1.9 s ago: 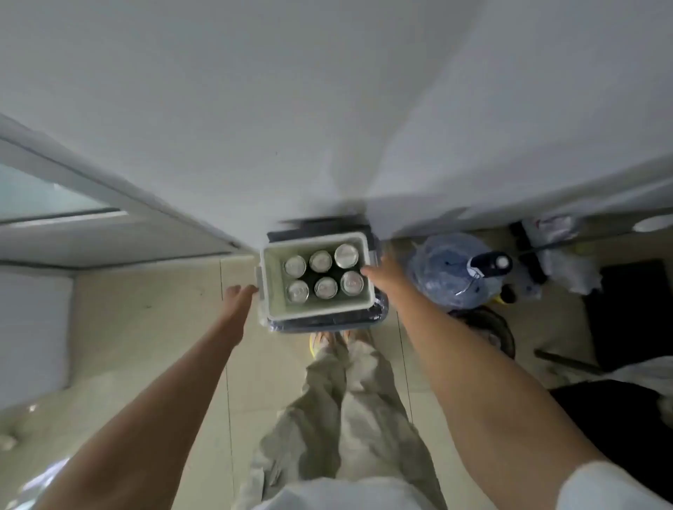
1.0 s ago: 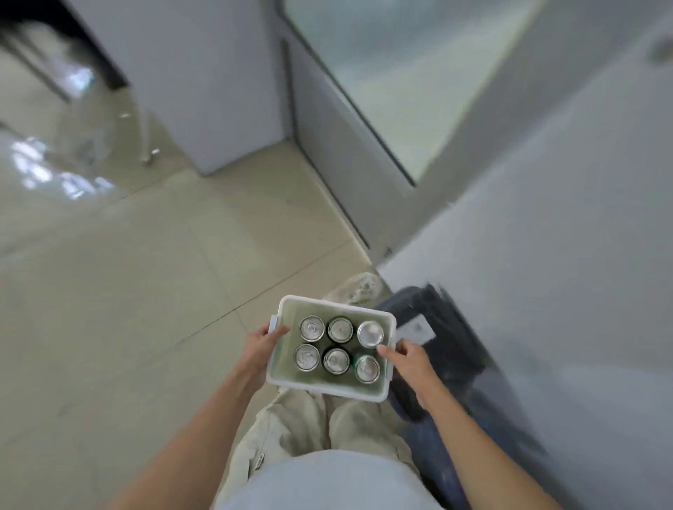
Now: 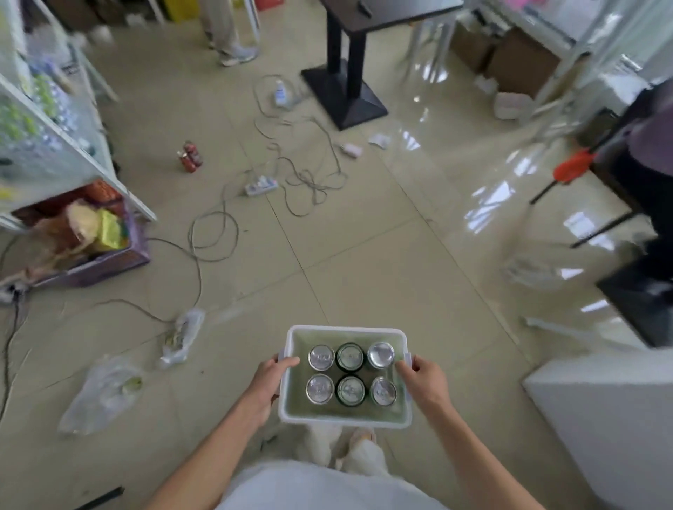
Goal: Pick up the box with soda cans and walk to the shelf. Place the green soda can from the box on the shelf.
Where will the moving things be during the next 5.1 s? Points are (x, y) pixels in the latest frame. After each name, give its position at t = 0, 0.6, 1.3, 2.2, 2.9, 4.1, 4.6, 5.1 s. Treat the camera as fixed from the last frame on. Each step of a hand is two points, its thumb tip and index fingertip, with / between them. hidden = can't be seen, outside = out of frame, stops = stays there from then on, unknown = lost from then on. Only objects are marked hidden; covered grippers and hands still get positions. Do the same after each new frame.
white plastic box: (346, 376) (319, 217) (292, 91) outside outside (175, 128) stops
green soda can: (320, 389) (300, 241) (281, 117) (232, 2) outside (183, 126) (179, 119) (175, 111)
green soda can: (381, 354) (343, 199) (313, 78) outside outside (165, 134) (166, 132) (153, 112)
green soda can: (321, 358) (297, 217) (278, 99) outside outside (187, 132) stops
green soda can: (383, 391) (349, 224) (317, 96) outside outside (164, 134) (166, 135) (168, 137)
green soda can: (351, 390) (325, 232) (299, 104) outside outside (173, 128) stops
green soda can: (350, 356) (321, 207) (296, 87) outside outside (176, 134) stops
left hand: (300, 363)/(303, 363) (279, 220)/(282, 220) (259, 87)/(259, 97) outside outside (188, 118)/(191, 119) (174, 120)/(182, 123) (167, 97)/(173, 99)
right hand: (398, 365)/(408, 382) (355, 198)/(369, 210) (324, 81)/(332, 86) outside outside (157, 132)/(153, 130) (167, 127)/(167, 136) (153, 109)/(153, 116)

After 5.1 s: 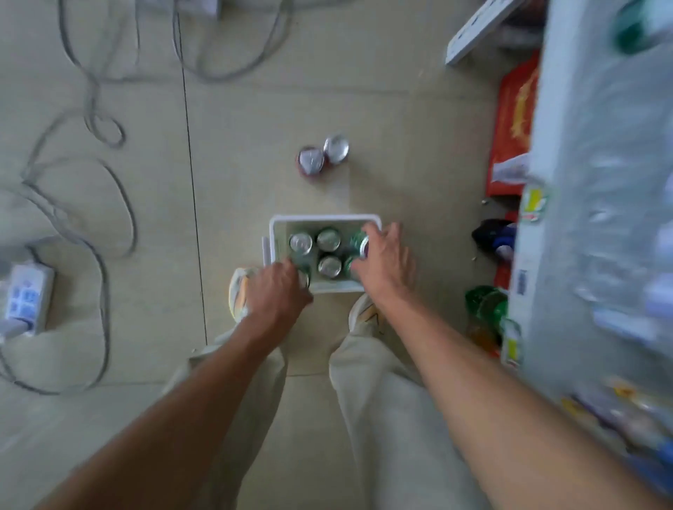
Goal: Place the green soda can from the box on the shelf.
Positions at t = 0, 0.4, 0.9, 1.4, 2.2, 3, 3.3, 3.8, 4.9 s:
green soda can: (302, 245) (302, 245) (302, 245) (302, 245) (302, 245) (302, 245) (307, 246) (356, 254) hidden
green soda can: (352, 267) (352, 267) (352, 267) (352, 267) (352, 267) (352, 267) (350, 258) (470, 251) outside

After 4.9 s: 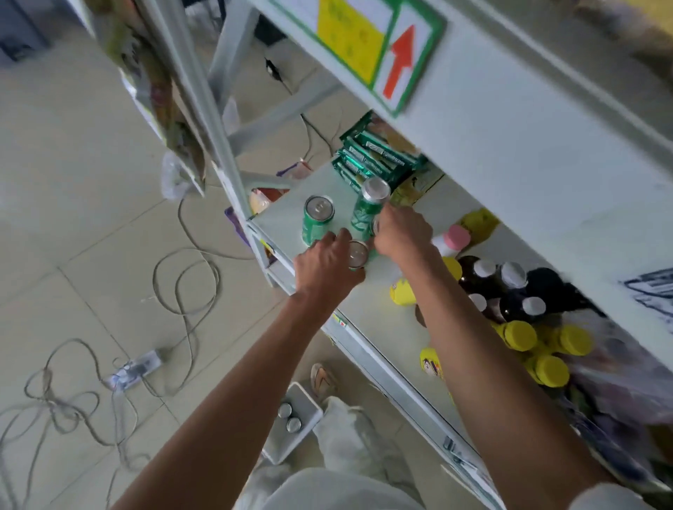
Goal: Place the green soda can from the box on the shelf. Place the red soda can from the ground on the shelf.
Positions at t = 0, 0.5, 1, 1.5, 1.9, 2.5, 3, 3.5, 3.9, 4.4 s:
green soda can: (293, 425) (293, 425) (281, 430) (265, 438) (249, 401) (327, 261) (318, 267) stops
green soda can: (285, 410) (285, 410) (280, 406) (281, 407) (319, 354) (373, 291) stops
red soda can: (242, 389) (242, 389) (242, 389) (242, 389) (242, 389) (242, 389) (242, 389) (242, 389) (237, 397) (223, 361)
red soda can: (249, 373) (249, 373) (249, 373) (249, 373) (249, 373) (249, 373) (249, 373) (249, 373) (245, 371) (235, 326)
left hand: (361, 274)/(343, 246) (256, 421)/(243, 421) (291, 419)/(279, 419) (278, 443)/(262, 447) (266, 415)/(238, 397) (336, 277)/(311, 256) (282, 356)/(260, 342) (252, 396)/(232, 385) (243, 406)/(230, 396) (233, 387)/(217, 347)
right hand: (380, 226)/(389, 208) (294, 418)/(303, 403) (270, 417)/(282, 406) (270, 409)/(291, 396) (300, 360)/(345, 337) (364, 303)/(390, 282) (344, 358)/(362, 330) (245, 378)/(239, 361) (247, 379)/(245, 369) (225, 340)/(244, 304)

